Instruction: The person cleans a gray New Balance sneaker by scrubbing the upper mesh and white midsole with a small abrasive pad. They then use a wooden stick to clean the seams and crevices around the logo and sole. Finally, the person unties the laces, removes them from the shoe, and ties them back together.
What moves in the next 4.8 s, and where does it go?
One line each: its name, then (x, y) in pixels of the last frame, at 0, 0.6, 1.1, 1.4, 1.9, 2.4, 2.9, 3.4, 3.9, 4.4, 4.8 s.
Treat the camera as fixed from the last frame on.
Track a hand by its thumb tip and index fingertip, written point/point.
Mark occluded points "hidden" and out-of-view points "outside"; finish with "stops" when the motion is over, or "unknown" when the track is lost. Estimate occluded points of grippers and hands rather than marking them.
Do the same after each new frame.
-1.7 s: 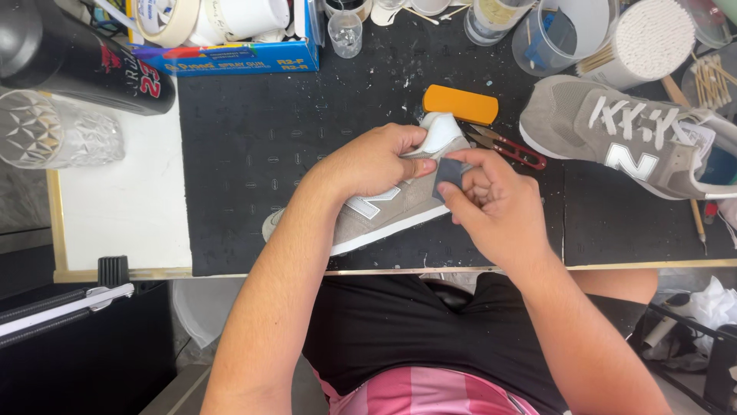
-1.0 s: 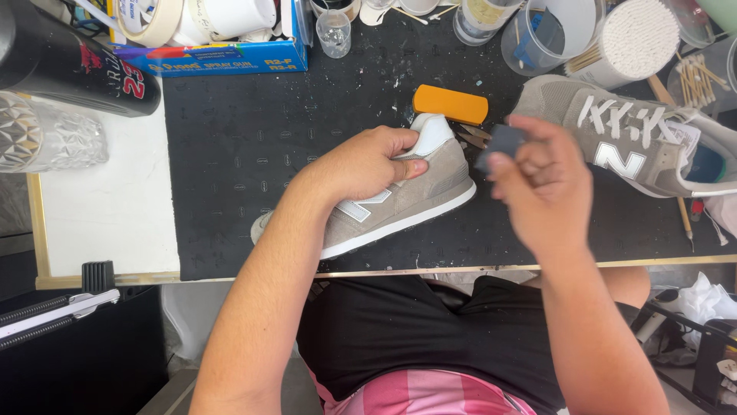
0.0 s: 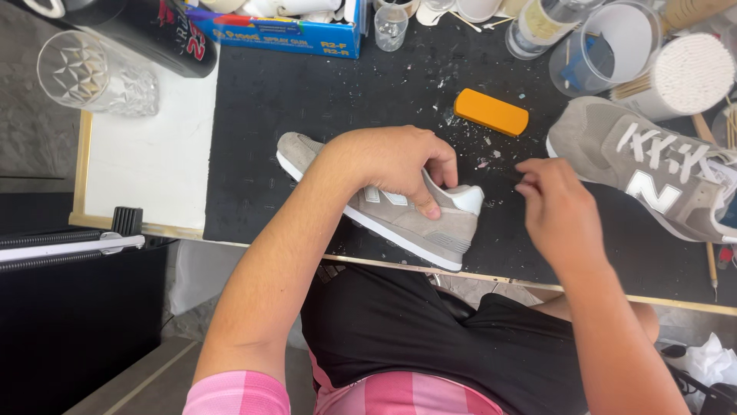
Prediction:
small dark abrasive pad: hidden (581, 210) (586, 136) (603, 41) hidden hidden hidden hidden hidden hidden hidden
red-handled thread snips: (610, 182) (668, 221) (677, 157) (592, 182) (446, 224) (433, 214) (430, 219) (410, 226) (414, 223) (428, 202) (416, 203)
left hand: (428, 218)/(446, 186) (436, 216)/(457, 184) (423, 222)/(439, 192) (426, 212)/(440, 185) (434, 206)/(446, 179) (434, 208)/(445, 178) (435, 209)/(444, 179) (429, 207)/(445, 182) (429, 200)/(445, 179) (429, 191)/(445, 178) (430, 191)/(443, 179)
right hand: (521, 187)/(523, 170) (587, 225)/(612, 202) (582, 151)/(594, 129) (574, 66)/(615, 18) (466, 217)/(445, 200) (460, 219)/(445, 205) (459, 224)/(440, 210) (460, 222)/(431, 214) (456, 217)/(430, 211) (454, 223)/(424, 208) (450, 224)/(420, 209)

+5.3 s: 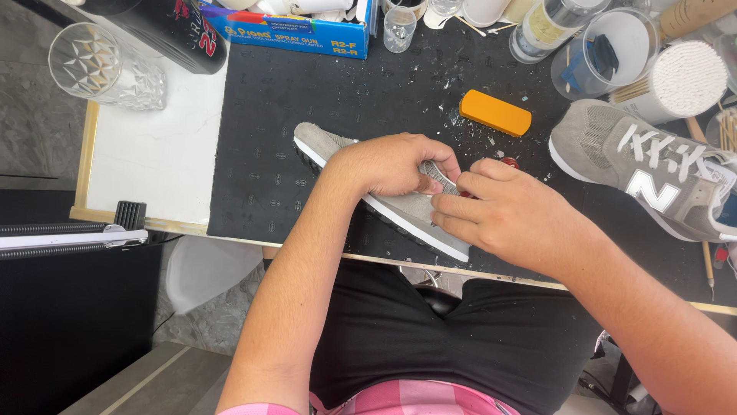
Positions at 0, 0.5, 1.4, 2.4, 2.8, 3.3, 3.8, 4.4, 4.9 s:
gray New Balance sneaker: (391, 203) (392, 203) (392, 203) (394, 204) (393, 203) (392, 208) (373, 204) (425, 189) (439, 186)
red-handled thread snips: (470, 193) (471, 193) (472, 190) (474, 196) (475, 197) (458, 233) (442, 266) (499, 212) (519, 212)
left hand: (441, 194)/(454, 181) (441, 193)/(454, 182) (441, 194)/(454, 183) (442, 194)/(455, 181) (442, 195)/(455, 182) (437, 199)/(452, 179) (413, 189)/(411, 165) (434, 165)/(412, 149) (457, 153)/(431, 144)
right hand: (466, 226)/(439, 214) (468, 227)/(439, 213) (470, 224)/(439, 209) (465, 232)/(441, 220) (467, 230)/(441, 216) (467, 226)/(456, 200) (425, 254)/(428, 214) (511, 227)/(516, 207) (707, 98)/(717, 87)

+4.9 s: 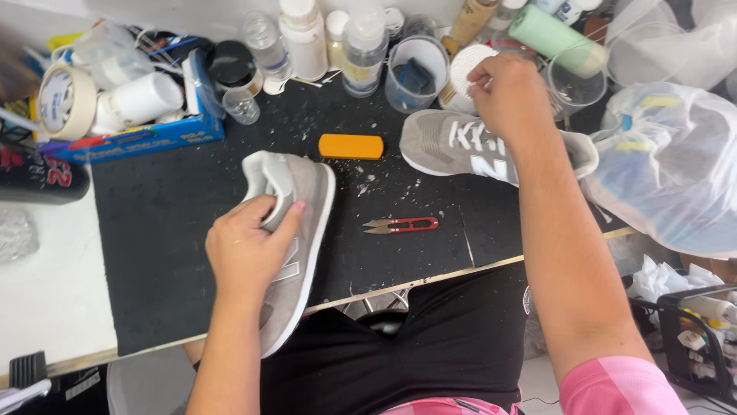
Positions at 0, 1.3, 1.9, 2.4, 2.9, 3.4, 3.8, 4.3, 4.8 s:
gray New Balance sneaker: (288, 242) (280, 241) (302, 239) (362, 162) stops
round pack of cotton swabs: (468, 75) (468, 75) (468, 75) (466, 78) (473, 75) (480, 44) (494, 64) (504, 67) (503, 72)
left hand: (302, 205)/(282, 205) (293, 200)/(273, 216) (305, 209)/(282, 211) (416, 155)/(402, 145) (448, 103)/(477, 27) (495, 69)/outside (490, 36)/(484, 19) (477, 57)/(482, 44) (494, 74)/(504, 47)
right hand: (477, 86)/(478, 77) (464, 82)/(470, 79) (495, 81)/(491, 54) (462, 116)/(506, 30) (468, 108)/(500, 28) (497, 88)/(524, 42) (467, 100)/(518, 34) (510, 70)/(530, 45) (553, 58)/(530, 41)

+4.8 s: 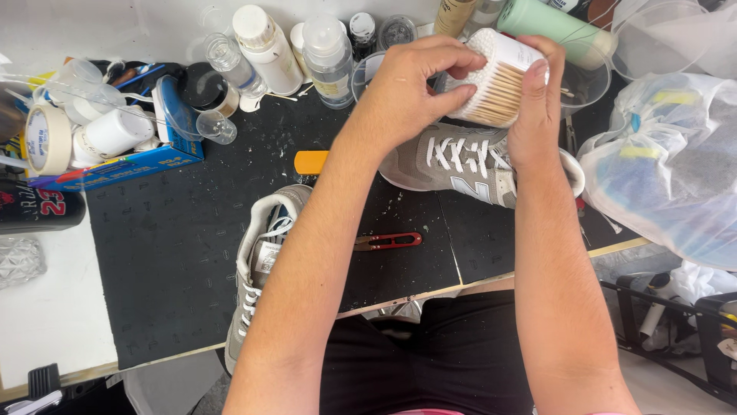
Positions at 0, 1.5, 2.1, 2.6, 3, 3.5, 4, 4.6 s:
round pack of cotton swabs: (495, 78) (498, 80) (495, 81) (503, 78) (505, 79) (491, 83) (478, 71) (455, 82)
wooden cotton swab: hidden (473, 63) (462, 69) (453, 74) (445, 77) hidden hidden hidden
wooden cotton swab: hidden hidden hidden (478, 72) (473, 64) (467, 82) (346, 72) hidden
left hand: (474, 91)/(483, 61) (473, 72)/(465, 56) (482, 79)/(476, 72) (475, 71)/(462, 66) (478, 78)/(470, 56) (469, 84)/(474, 70) (337, 69)/(333, 61) (381, 84)/(382, 75)
right hand: (545, 67)/(525, 42) (552, 63)/(522, 49) (538, 70)/(522, 49) (544, 71)/(527, 54) (543, 73)/(533, 52) (464, 137)/(504, 40) (449, 116)/(513, 52) (441, 105)/(462, 58)

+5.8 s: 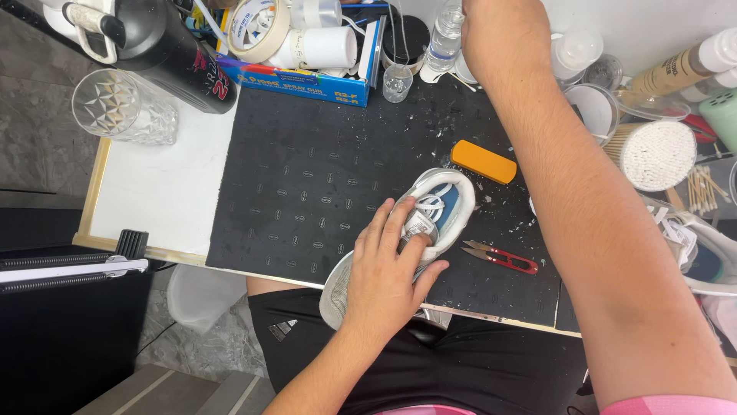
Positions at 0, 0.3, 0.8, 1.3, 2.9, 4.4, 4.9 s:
wooden cotton swab: hidden (468, 20) (459, 243) (476, 236) (444, 257) hidden (458, 237)
left hand: (445, 268)/(426, 239) (419, 245)/(391, 237) (406, 207)/(405, 173) (441, 215)/(426, 192) (431, 206)/(423, 193) stops
right hand: (478, 17)/(479, 19) (485, 35)/(494, 30) (464, 253)/(475, 253) (481, 242)/(479, 236) (440, 255)/(441, 249) (503, 72)/(499, 77) (463, 242)/(461, 236)

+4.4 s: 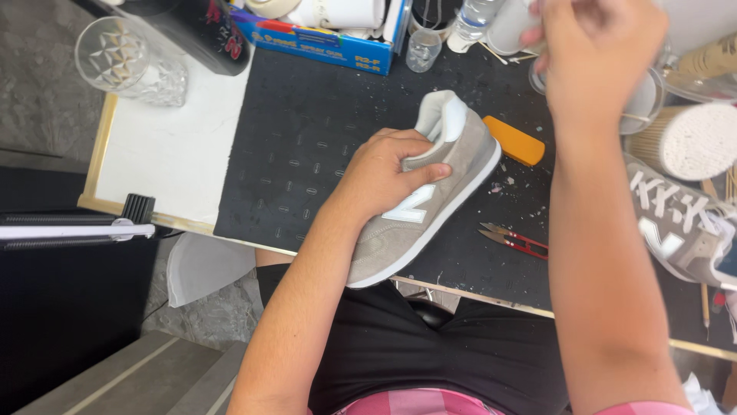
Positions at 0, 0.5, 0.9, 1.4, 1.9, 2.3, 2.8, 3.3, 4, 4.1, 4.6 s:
gray New Balance sneaker: (419, 194) (420, 194) (420, 194) (420, 193) (419, 192) (419, 192) (418, 190) (416, 193) (415, 199) (408, 202) (402, 210)
wooden cotton swab: hidden (475, 208) (475, 212) (458, 233) (479, 203) (482, 194) (484, 194) (484, 188) (512, 214) (534, 220) (477, 233)
left hand: (450, 173)/(438, 154) (454, 169)/(441, 155) (455, 171)/(439, 157) (457, 189)/(441, 162) (457, 187)/(439, 161) (457, 184)/(441, 160) (455, 179)/(443, 151) (455, 180)/(443, 152) (442, 206)/(445, 170) (434, 215)/(445, 178) (438, 224)/(454, 189)
right hand: (555, 23)/(549, 29) (480, 214)/(479, 207) (470, 215)/(470, 204) (457, 227)/(458, 219) (469, 209)/(470, 202) (473, 194)/(476, 195) (470, 193)/(472, 186) (471, 191)/(474, 184) (513, 212)/(513, 219) (529, 214)/(530, 223) (482, 235)/(479, 228)

